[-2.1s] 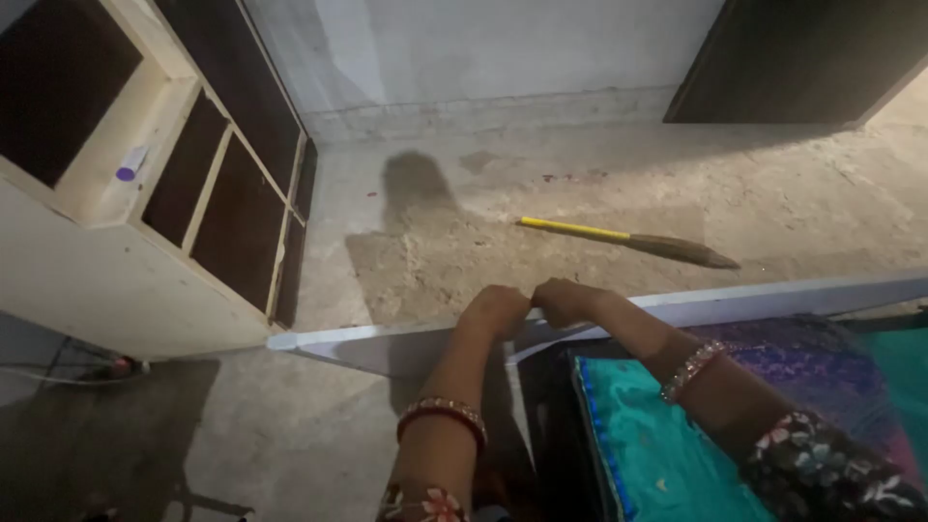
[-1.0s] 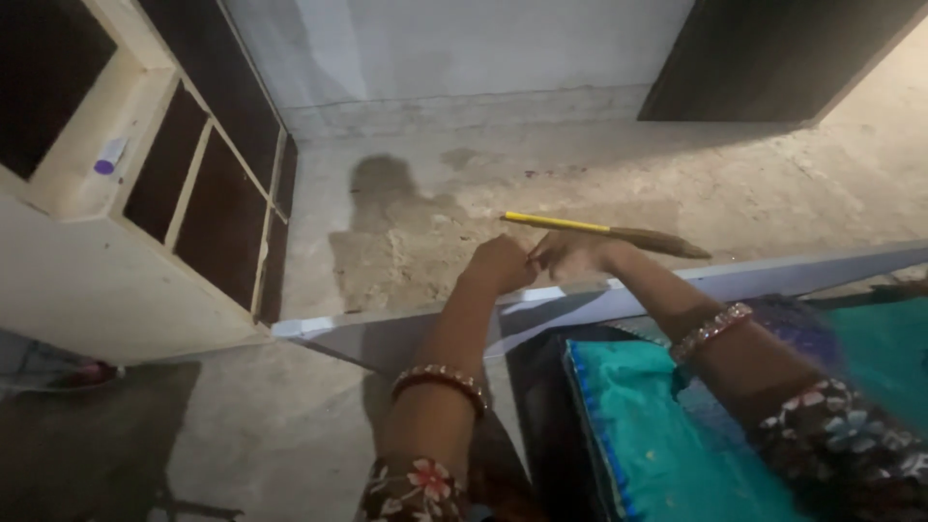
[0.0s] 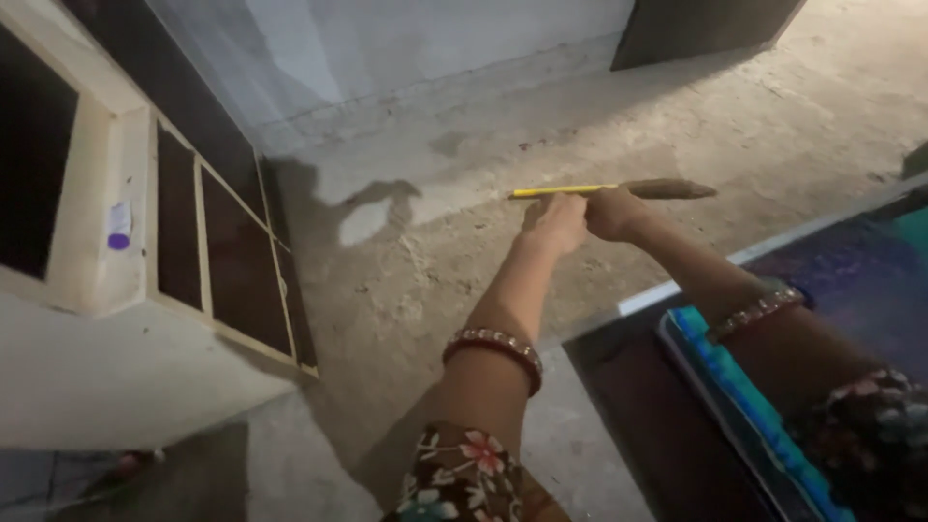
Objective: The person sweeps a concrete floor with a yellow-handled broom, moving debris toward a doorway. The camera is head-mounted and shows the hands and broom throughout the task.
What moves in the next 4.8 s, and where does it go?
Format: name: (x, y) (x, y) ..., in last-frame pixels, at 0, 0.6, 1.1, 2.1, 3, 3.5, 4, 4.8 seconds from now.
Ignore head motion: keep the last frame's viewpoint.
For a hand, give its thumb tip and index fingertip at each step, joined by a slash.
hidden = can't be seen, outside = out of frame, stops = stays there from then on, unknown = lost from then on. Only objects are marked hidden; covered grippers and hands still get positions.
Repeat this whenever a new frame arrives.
yellow-handled grass broom: (609, 188) (609, 188) (609, 188) (609, 188) (609, 188) (609, 188) (609, 188) (659, 170)
left hand: (579, 221)/(581, 211) (590, 205)/(592, 203) (606, 226)/(614, 228) (532, 150)/(533, 156) (560, 76)/(563, 78) (559, 80)/(564, 83) (546, 93)/(549, 99) (559, 81)/(564, 86)
right hand: (587, 214)/(590, 215) (612, 228)/(622, 230) (640, 257)/(648, 264) (556, 188)/(560, 193) (576, 104)/(580, 108) (569, 112)/(571, 124) (550, 117)/(554, 122) (573, 100)/(587, 113)

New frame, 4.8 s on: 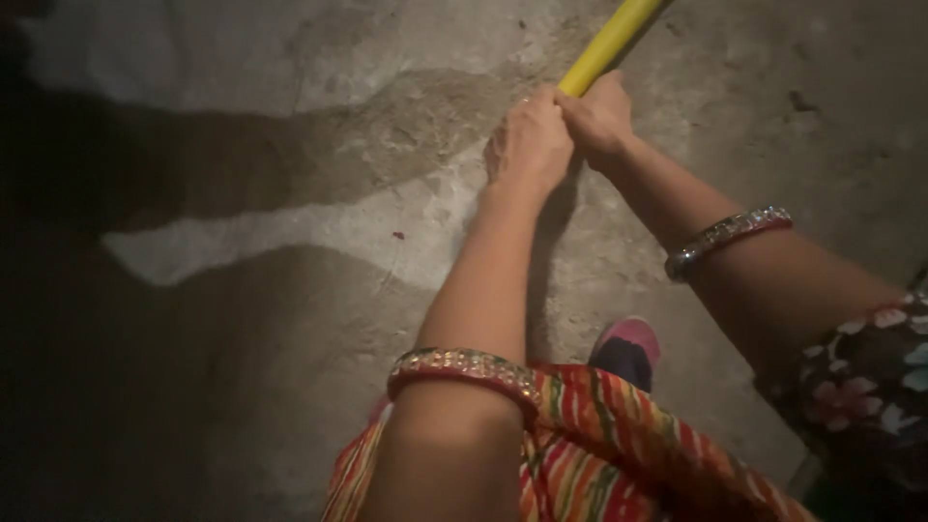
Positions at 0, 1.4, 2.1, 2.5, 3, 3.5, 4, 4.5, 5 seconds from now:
yellow-handled grass broom: (626, 20) (651, 176) (643, 237) (582, 257) (574, 319) (602, 333) (612, 313) (582, 334) (586, 371)
left hand: (558, 105)/(556, 98) (633, 285)/(629, 286) (650, 395)/(635, 385) (578, 401)/(567, 397) (523, 427)/(515, 421) (536, 457)/(534, 444) (549, 474)/(543, 447) (538, 482)/(526, 465) (548, 517)/(537, 498)
right hand: (553, 89)/(591, 84) (630, 290)/(610, 299) (630, 387)/(611, 390) (567, 408)/(548, 405) (516, 436)/(504, 424) (516, 467)/(504, 455) (525, 485)/(515, 471) (523, 484)/(512, 457) (547, 489)/(534, 474)

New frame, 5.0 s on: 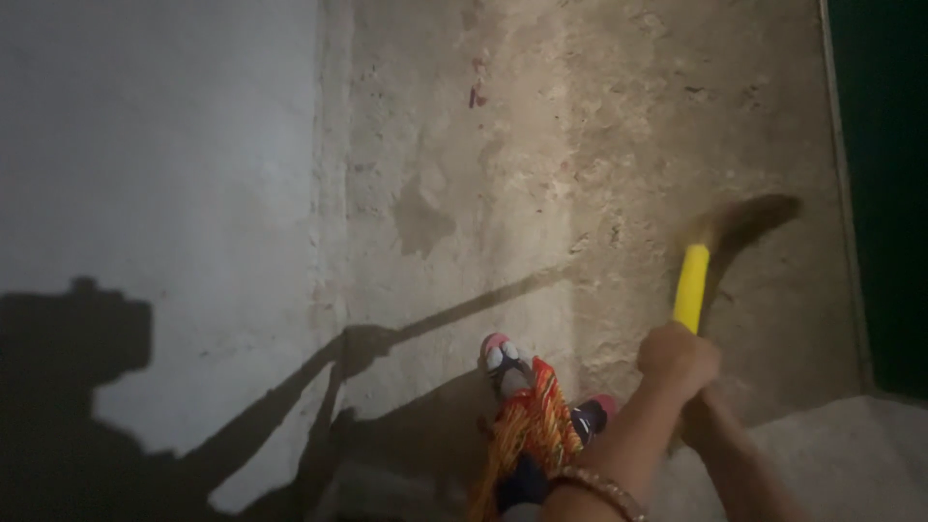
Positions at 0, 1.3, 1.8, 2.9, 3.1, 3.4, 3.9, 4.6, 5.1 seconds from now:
yellow-handled grass broom: (693, 273) (723, 284) (712, 226) (602, 261) (604, 260) (532, 290) (519, 312) (463, 297) (433, 264)
left hand: (704, 345)/(686, 340) (724, 360)/(698, 352) (722, 327)/(682, 320) (636, 350)/(606, 335) (637, 349)/(610, 337) (575, 372)/(552, 360) (544, 389)/(534, 375) (510, 360)/(493, 352) (504, 326)/(491, 332)
right hand: (687, 357)/(669, 351) (682, 377)/(667, 371) (688, 358)/(674, 359) (602, 379)/(597, 375) (578, 352)/(574, 350) (539, 404)/(537, 403) (501, 415)/(501, 419) (468, 404)/(468, 414) (482, 390)/(486, 391)

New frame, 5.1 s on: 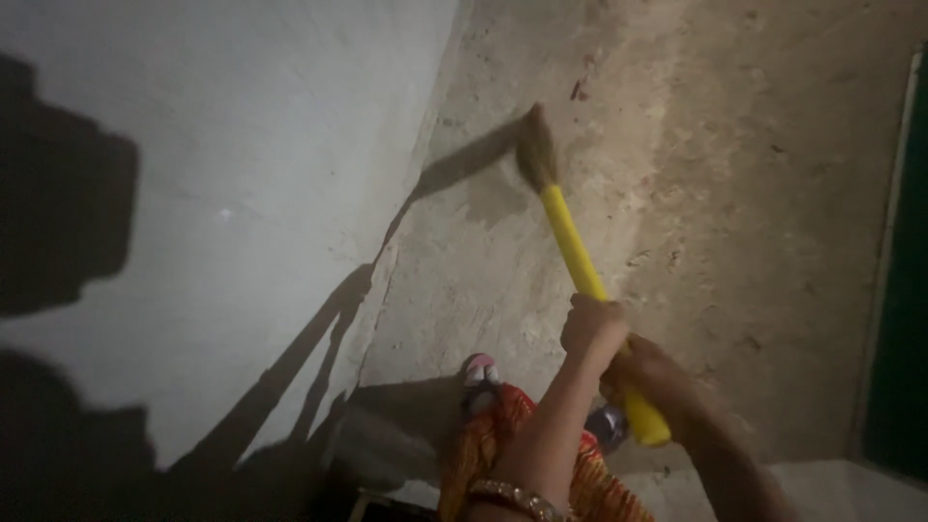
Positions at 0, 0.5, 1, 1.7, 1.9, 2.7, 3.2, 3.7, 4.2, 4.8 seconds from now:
yellow-handled grass broom: (564, 225) (603, 240) (623, 286) (630, 275) (615, 271) (605, 341) (591, 356) (607, 319) (596, 333) (536, 406)
left hand: (615, 303)/(587, 307) (656, 290)/(628, 285) (712, 313)/(670, 313) (722, 321)/(671, 329) (704, 315)/(655, 322) (706, 351)/(656, 370) (703, 373)/(657, 390) (701, 379)/(653, 385) (697, 379)/(648, 385) (610, 401)/(600, 400)
right hand: (603, 354)/(598, 358) (650, 327)/(649, 325) (719, 346)/(715, 333) (737, 360)/(729, 337) (746, 389)/(728, 363) (744, 394)/(714, 360) (754, 423)/(719, 384) (754, 379)/(750, 350) (726, 384)/(711, 363) (655, 416)/(630, 390)

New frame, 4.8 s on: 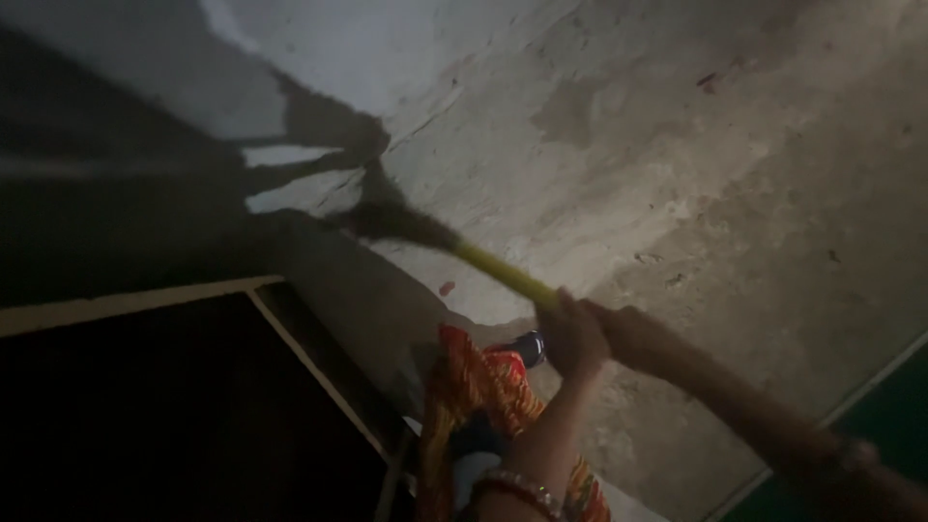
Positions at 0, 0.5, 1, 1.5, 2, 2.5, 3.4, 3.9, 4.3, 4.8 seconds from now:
yellow-handled grass broom: (490, 264) (504, 246) (525, 229) (592, 204) (593, 207) (550, 224) (620, 186) (576, 221) (705, 140) (676, 145)
left hand: (561, 289)/(548, 294) (589, 258)/(561, 262) (596, 240)/(565, 251) (617, 248)/(584, 260) (634, 256)/(598, 266) (658, 250)/(622, 261) (632, 248)/(594, 258) (654, 241)/(618, 252) (661, 236)/(619, 244) (662, 233)/(622, 243)
right hand: (586, 334)/(577, 307) (609, 297)/(611, 283) (685, 301)/(661, 276) (715, 280)/(715, 265) (695, 281)/(698, 280) (672, 322)/(677, 314) (706, 254)/(712, 262) (676, 302)/(679, 298) (767, 241)/(772, 242) (733, 229)/(735, 230)

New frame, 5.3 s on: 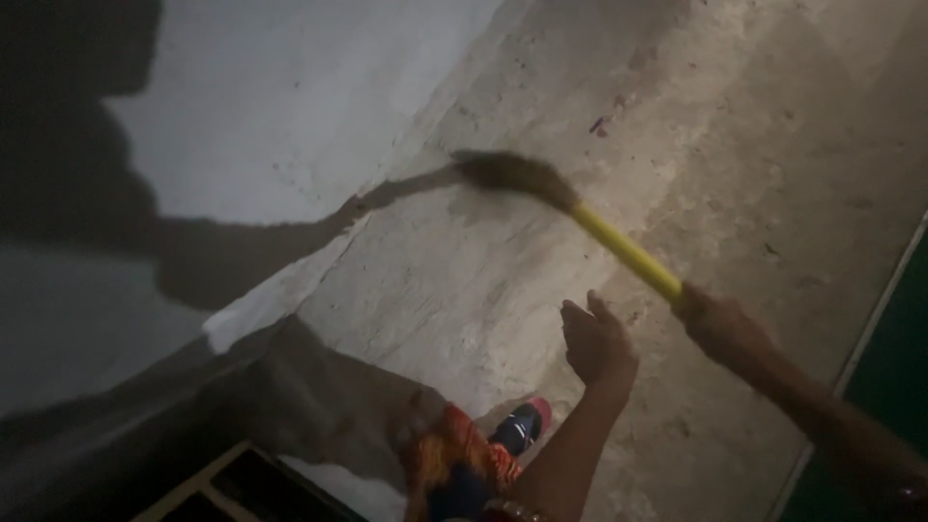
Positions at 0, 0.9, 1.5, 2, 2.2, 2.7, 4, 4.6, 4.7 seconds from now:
yellow-handled grass broom: (600, 229) (509, 196) (515, 219) (585, 237) (609, 280) (603, 243) (558, 172) (570, 124) (538, 145)
left hand: (593, 297)/(565, 305) (552, 250)/(538, 265) (586, 274)/(569, 288) (630, 305)/(606, 314) (658, 324)/(639, 338) (673, 306)/(651, 319) (615, 237)/(596, 252) (592, 193)/(568, 205) (584, 192)/(561, 205)
right hand: (682, 301)/(684, 305) (548, 329)/(562, 306) (551, 327)/(555, 307) (635, 355)/(640, 343) (669, 375)/(673, 359) (644, 365)/(651, 338) (578, 277)/(580, 273) (563, 243)/(577, 233) (546, 243)/(555, 235)

